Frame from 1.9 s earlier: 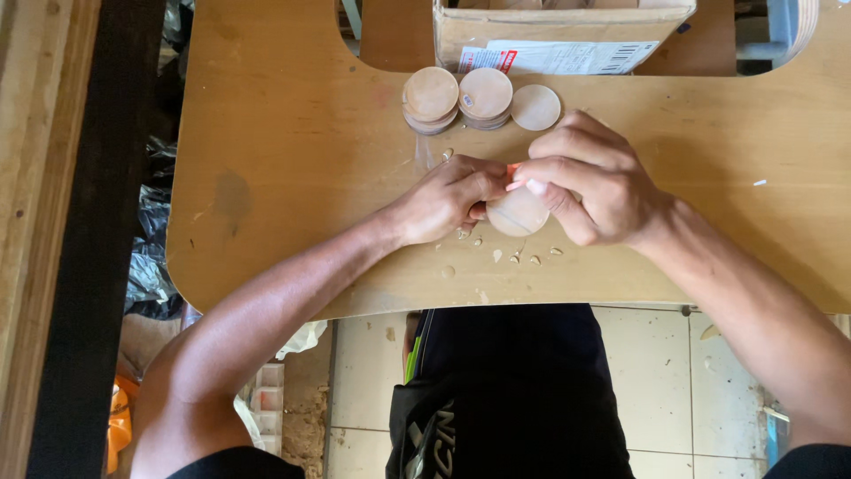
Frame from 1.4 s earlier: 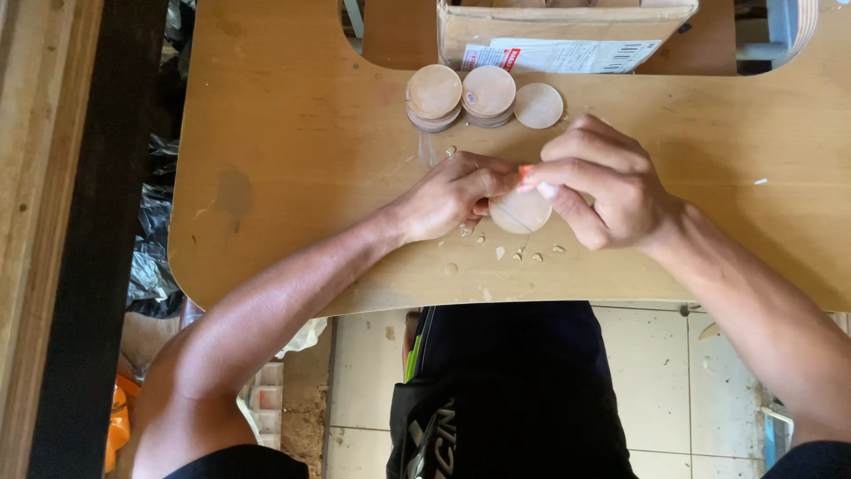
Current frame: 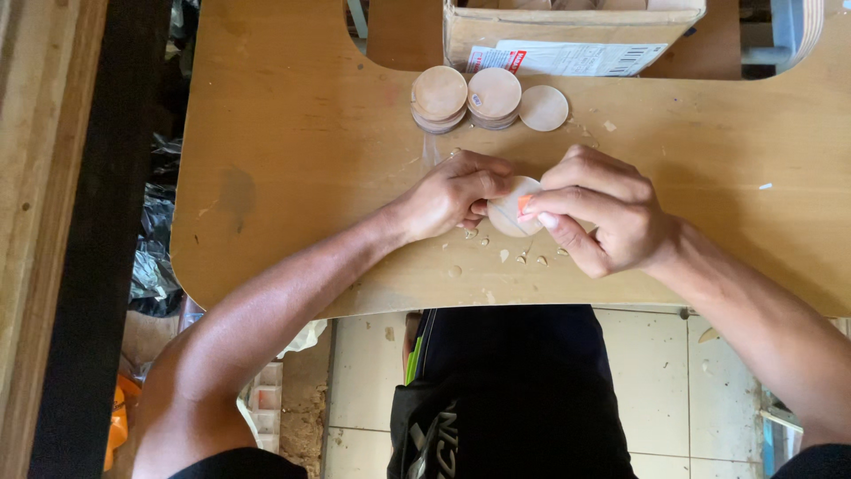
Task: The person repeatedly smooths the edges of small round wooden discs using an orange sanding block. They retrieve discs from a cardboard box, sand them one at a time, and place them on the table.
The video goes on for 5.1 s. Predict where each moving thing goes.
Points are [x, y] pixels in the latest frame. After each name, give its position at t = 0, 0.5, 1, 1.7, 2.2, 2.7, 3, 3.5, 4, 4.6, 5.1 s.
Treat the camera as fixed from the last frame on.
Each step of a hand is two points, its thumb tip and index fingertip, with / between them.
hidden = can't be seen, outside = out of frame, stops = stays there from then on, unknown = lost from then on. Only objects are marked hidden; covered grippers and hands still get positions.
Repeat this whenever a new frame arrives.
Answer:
orange sanding block: [527, 206] [539, 154] [530, 160] [527, 161] [524, 150] [534, 161] [540, 157] [618, 105] [581, 166] [641, 84] [598, 93]
round wooden disc with a line: [516, 206] [530, 166] [527, 156] [529, 173] [531, 179] [523, 170] [520, 163] [526, 152] [533, 159] [594, 84] [556, 101]
left hand: [509, 190]/[518, 208] [508, 168]/[507, 190] [504, 158]/[502, 187] [508, 168]/[507, 194] [510, 163]/[511, 188] [502, 162]/[499, 185] [497, 159]/[494, 180] [498, 151]/[480, 180] [506, 154]/[489, 186] [485, 119]/[500, 134] outside
right hand: [547, 205]/[524, 207] [551, 169]/[537, 165] [537, 172]/[527, 173] [541, 162]/[525, 158] [543, 152]/[528, 150] [548, 163]/[536, 162] [550, 164]/[536, 162] [638, 104]/[628, 95] [515, 201]/[557, 127] [575, 121]/[608, 61] [547, 143]/[570, 77]

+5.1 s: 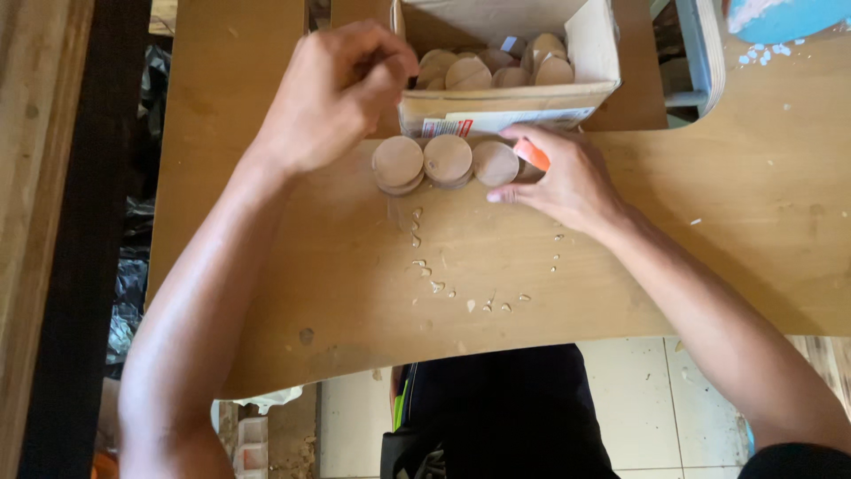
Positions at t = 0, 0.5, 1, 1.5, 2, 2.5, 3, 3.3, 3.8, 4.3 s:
orange sanding block: [532, 154] [512, 210] [501, 215] [504, 214] [525, 195] [567, 161] [522, 198] [531, 186] [526, 194] [514, 168]
round wooden disc: hidden hidden hidden hidden outside [515, 178] [476, 202] [487, 189] [474, 203] [474, 191]
left hand: [394, 73]/[414, 79] [530, 26]/[521, 9] [520, 23]/[531, 27] [526, 35]/[529, 12] outside [484, 194]/[492, 190] [467, 220]/[461, 227] [475, 226]/[472, 232] [461, 213]/[461, 238] [457, 207]/[460, 234]
right hand: [492, 200]/[506, 141] [475, 225]/[504, 203] [464, 230]/[496, 212] [468, 228]/[498, 211] [488, 205]/[499, 193] [544, 171]/[524, 176] [489, 215]/[505, 224] [495, 195]/[504, 207] [497, 205]/[496, 199] [521, 181]/[499, 148]

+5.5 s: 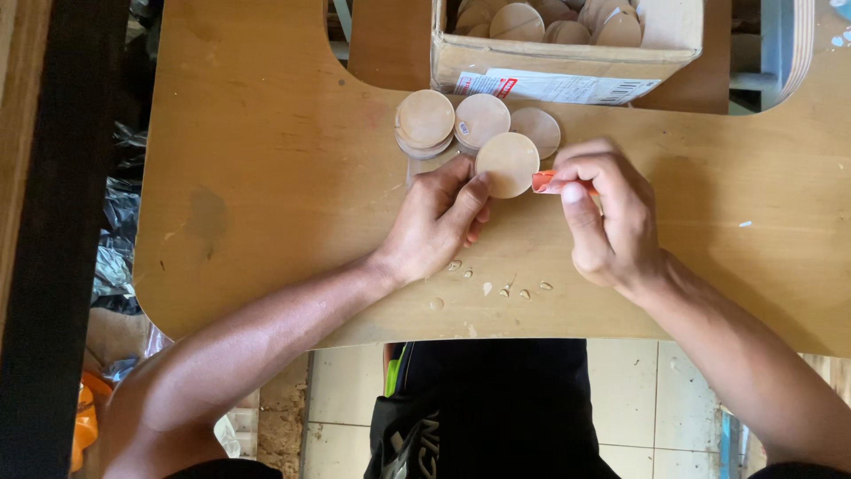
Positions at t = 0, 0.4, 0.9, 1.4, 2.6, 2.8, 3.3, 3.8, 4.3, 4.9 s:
orange sanding block: [548, 182] [540, 194] [530, 191] [538, 196] [532, 186] [520, 208] [521, 210] [522, 199] [520, 192] [524, 223]
round wooden disc: [508, 165] [510, 167] [495, 162] [498, 163] [502, 158] [509, 165] [511, 177] [515, 195] [523, 207] [515, 207]
left hand: [484, 180]/[488, 211] [489, 181]/[489, 212] [479, 176]/[482, 210] [476, 179]/[483, 212] [488, 185]/[492, 210] [490, 186]/[494, 213] [493, 192]/[488, 223] [501, 202]/[485, 224] [500, 207]/[497, 222] [493, 210]/[487, 227]
right hand: [571, 184]/[552, 180] [551, 177]/[557, 164] [511, 199]/[517, 170] [529, 197]/[513, 183] [534, 180]/[518, 177] [523, 196]/[513, 195] [533, 196]/[518, 201] [528, 187]/[518, 191] [525, 182]/[517, 187] [527, 208]/[521, 213]

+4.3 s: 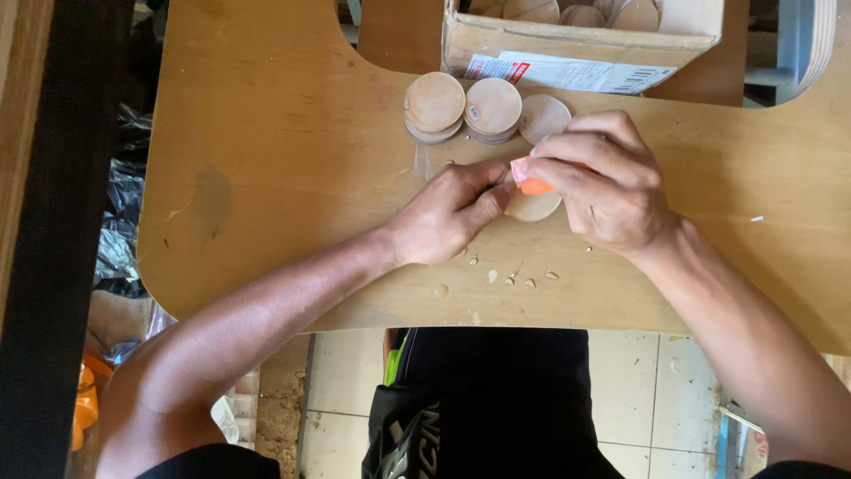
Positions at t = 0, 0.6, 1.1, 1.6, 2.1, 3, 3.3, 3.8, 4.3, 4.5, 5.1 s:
orange sanding block: [532, 177] [535, 209] [538, 185] [527, 194] [523, 179] [527, 151] [532, 147] [528, 163] [514, 196] [536, 167] [517, 199]
round wooden disc: [533, 194] [526, 195] [528, 194] [526, 171] [528, 167] [522, 167] [524, 173] [524, 173] [532, 167] [525, 176] [530, 168]
right hand: [538, 167]/[530, 172] [539, 194]/[533, 200] [545, 175]/[533, 180] [538, 180]/[526, 183] [527, 170]/[518, 157] [536, 156]/[522, 143] [538, 151]/[527, 139] [533, 167]/[523, 152] [523, 183]/[510, 172] [541, 166]/[531, 153] [527, 188]/[515, 174]

